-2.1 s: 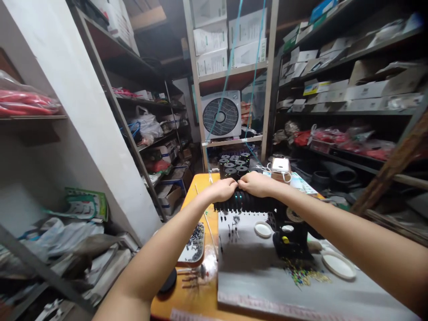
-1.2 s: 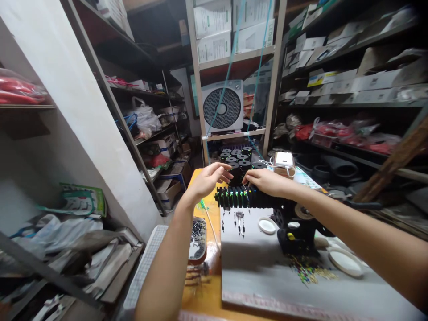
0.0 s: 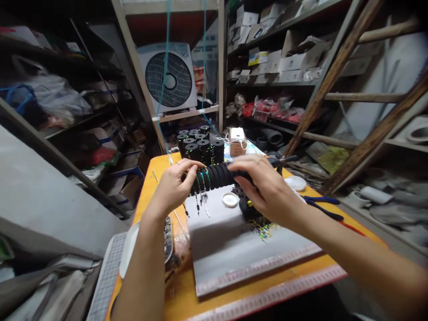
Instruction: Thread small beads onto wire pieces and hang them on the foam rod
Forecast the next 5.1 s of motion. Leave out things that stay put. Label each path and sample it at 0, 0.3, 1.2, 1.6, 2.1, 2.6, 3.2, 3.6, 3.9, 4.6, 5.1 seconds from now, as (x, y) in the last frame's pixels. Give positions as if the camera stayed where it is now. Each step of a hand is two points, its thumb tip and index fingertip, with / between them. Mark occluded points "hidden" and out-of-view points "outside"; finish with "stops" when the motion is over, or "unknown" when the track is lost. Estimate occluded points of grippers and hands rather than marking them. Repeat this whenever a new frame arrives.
right hand: (242, 179)/(230, 177) (275, 245)/(274, 249) (264, 239)/(259, 239) (244, 230)/(241, 235) (220, 174)/(218, 171) (212, 168)/(213, 166) (213, 171)/(212, 168) (216, 173)/(217, 173) (216, 174)/(217, 176) (214, 190)/(207, 190) (250, 227)/(248, 230)

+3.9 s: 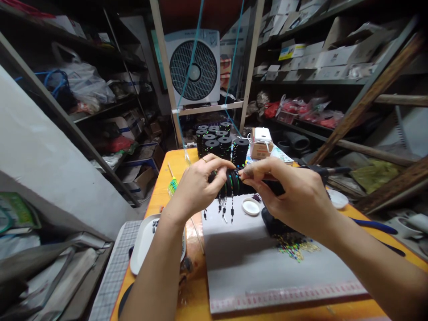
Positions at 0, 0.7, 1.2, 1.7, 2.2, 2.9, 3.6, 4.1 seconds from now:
black ribbed foam rod: (242, 182) (244, 181) (244, 180) (239, 181) (234, 182) (233, 180) (229, 183) (228, 184)
left hand: (225, 170)/(236, 171) (224, 169)/(234, 170) (224, 167)/(235, 169) (216, 174)/(224, 168) (208, 164)/(218, 174) (203, 208)/(216, 164) (209, 204)/(216, 170) (210, 204)/(216, 171)
right hand: (250, 179)/(253, 181) (248, 198)/(237, 196) (276, 243)/(273, 246) (276, 214)/(268, 214) (256, 175)/(253, 174) (260, 184)/(257, 183) (223, 168)/(219, 168) (223, 171)/(219, 172)

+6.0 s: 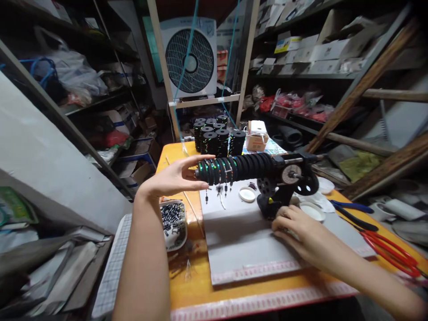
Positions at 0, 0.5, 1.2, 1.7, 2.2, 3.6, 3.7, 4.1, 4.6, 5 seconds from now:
black ribbed foam rod: (235, 168) (235, 168) (235, 167) (234, 167) (233, 168) (225, 170) (225, 170) (225, 171) (225, 171) (234, 169)
left hand: (210, 186)/(216, 158) (209, 186)/(215, 157) (209, 185)/(215, 157) (209, 185)/(215, 157) (209, 187)/(216, 158) (209, 188)/(211, 163) (208, 187)/(205, 164) stops
right hand: (275, 230)/(275, 237) (279, 231)/(279, 236) (274, 226)/(271, 228) (269, 226)/(265, 227) (234, 185)/(224, 183) (211, 162)/(209, 166) (211, 162)/(208, 166) (210, 163)/(208, 168) (212, 167)/(207, 174) (265, 213)/(256, 211)

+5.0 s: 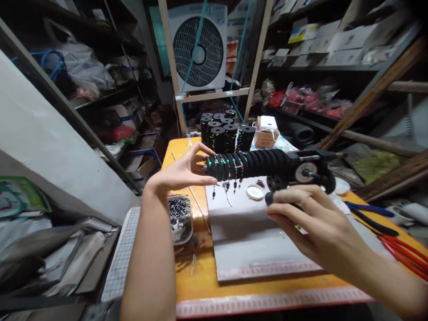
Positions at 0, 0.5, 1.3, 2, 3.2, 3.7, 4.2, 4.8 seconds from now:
black ribbed foam rod: (245, 164) (247, 162) (251, 162) (255, 160) (254, 161) (252, 163) (247, 164) (245, 165)
left hand: (217, 182)/(212, 159) (216, 182)/(217, 155) (236, 168)/(247, 161) (241, 162)/(247, 165) (221, 151)/(238, 145) (232, 154)/(246, 153) (227, 151)/(237, 150) (229, 153)/(238, 149)
right hand: (276, 211)/(266, 209) (286, 238)/(284, 236) (282, 205)/(276, 201) (275, 177)/(266, 175) (273, 172)/(262, 170) (260, 142)/(256, 146) (249, 129)/(246, 132) (255, 151)/(253, 150)

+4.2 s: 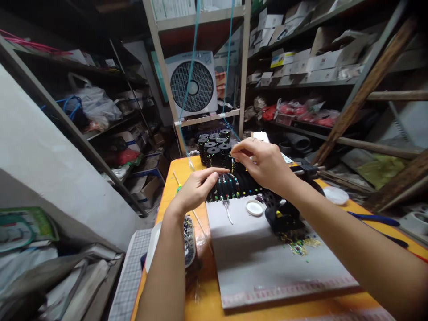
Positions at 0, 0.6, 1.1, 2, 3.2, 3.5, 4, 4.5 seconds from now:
right hand: (236, 154)/(234, 157) (242, 173)/(239, 173) (241, 177)/(237, 180) (250, 203)/(226, 194) (302, 262)/(300, 266) (314, 263)/(309, 265) (310, 260)/(308, 263) (237, 181)/(236, 188)

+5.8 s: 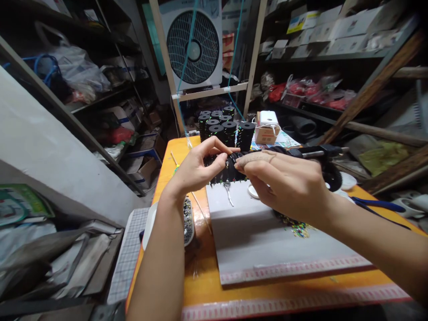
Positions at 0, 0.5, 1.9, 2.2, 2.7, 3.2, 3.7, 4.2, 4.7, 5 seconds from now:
black ribbed foam rod: (242, 166) (249, 164) (251, 163) (249, 164) (247, 164) (246, 164) stops
left hand: (230, 155)/(231, 157) (230, 156)/(230, 159) (231, 157)/(230, 159) (234, 194)/(229, 157) (219, 186)/(227, 156) stops
right hand: (255, 170)/(245, 181) (277, 205)/(247, 201) (302, 235)/(299, 238) (297, 232)/(296, 234) (287, 230)/(285, 230) (286, 240)/(282, 240) (277, 230)/(275, 232) (281, 238)/(273, 234) (272, 227)/(266, 231) (257, 171)/(250, 170)

